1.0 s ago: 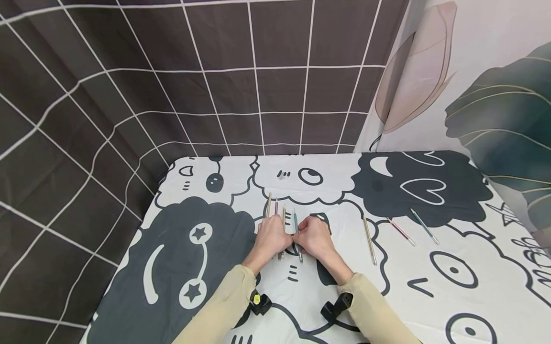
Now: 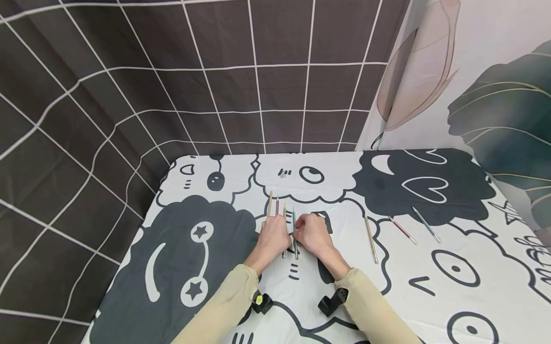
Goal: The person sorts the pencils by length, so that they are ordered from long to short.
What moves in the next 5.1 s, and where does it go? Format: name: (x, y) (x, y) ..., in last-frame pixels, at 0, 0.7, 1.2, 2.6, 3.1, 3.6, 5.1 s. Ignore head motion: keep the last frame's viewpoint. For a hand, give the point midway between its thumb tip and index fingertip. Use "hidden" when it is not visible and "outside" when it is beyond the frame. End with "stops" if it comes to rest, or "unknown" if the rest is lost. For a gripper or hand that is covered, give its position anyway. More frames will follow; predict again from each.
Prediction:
left hand: (288, 235) (287, 234) (287, 234) (312, 234) (320, 234) (328, 232) (367, 239)
right hand: (300, 232) (298, 232) (299, 231) (321, 229) (335, 226) (346, 224) (395, 226)

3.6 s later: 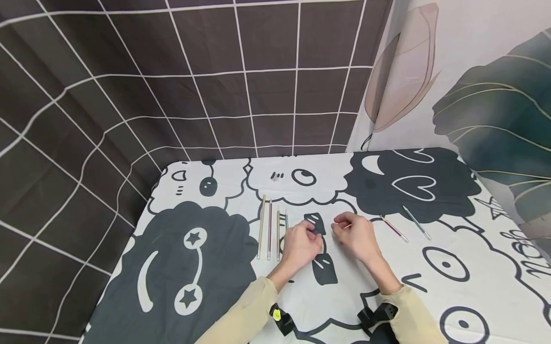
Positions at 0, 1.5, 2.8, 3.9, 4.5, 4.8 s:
left hand: (321, 234) (359, 239) (368, 238) stops
right hand: (339, 224) (386, 224) (414, 219) (433, 221) stops

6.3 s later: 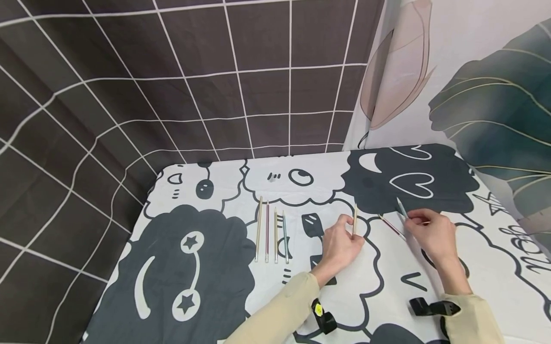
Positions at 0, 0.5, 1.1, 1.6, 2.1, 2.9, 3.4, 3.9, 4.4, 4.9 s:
shorter yellow pencil: (354, 227) (342, 228) (325, 229) (313, 231) (303, 234) (296, 234) stops
short green pencil: (405, 215) (389, 219) (372, 226) (357, 231) (341, 235) (317, 235) (308, 238) (306, 240) stops
left hand: (361, 233) (348, 229) (330, 230) (319, 231) (308, 232) (301, 234) (299, 235) stops
right hand: (417, 219) (399, 223) (381, 229) (366, 232) (348, 235) (323, 237) (315, 238) (312, 239) stops

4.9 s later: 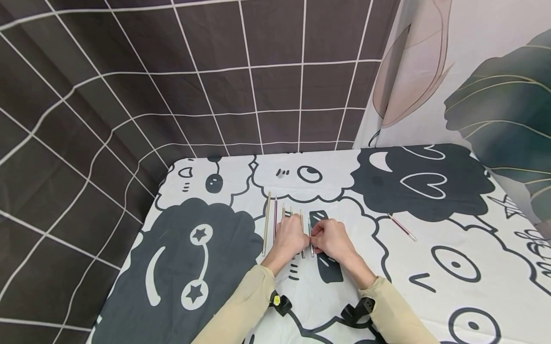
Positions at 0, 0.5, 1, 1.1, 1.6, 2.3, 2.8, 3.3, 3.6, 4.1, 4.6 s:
short red pencil: (403, 227) (403, 227) (403, 227) (403, 227) (403, 227) (403, 227) (403, 227) (399, 225) (399, 225) (397, 225) (387, 227)
left hand: (306, 236) (306, 236) (302, 235) (298, 231) (278, 224) stops
right hand: (316, 239) (317, 239) (326, 235) (333, 233) (379, 217) (415, 222) (418, 225) (411, 227) (410, 228) (408, 229) (395, 230)

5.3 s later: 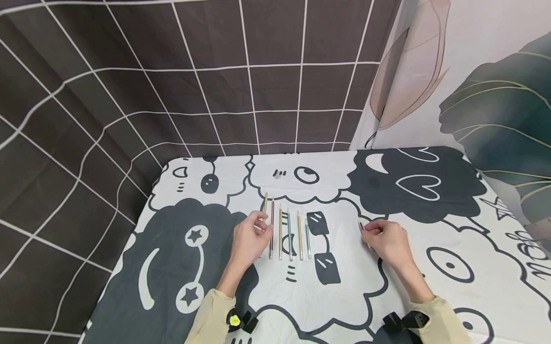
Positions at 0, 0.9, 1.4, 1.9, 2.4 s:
short red pencil: (365, 234) (336, 238) (325, 238) (319, 238) (317, 239)
right hand: (372, 234) (342, 238) (330, 239) (323, 239) (321, 239)

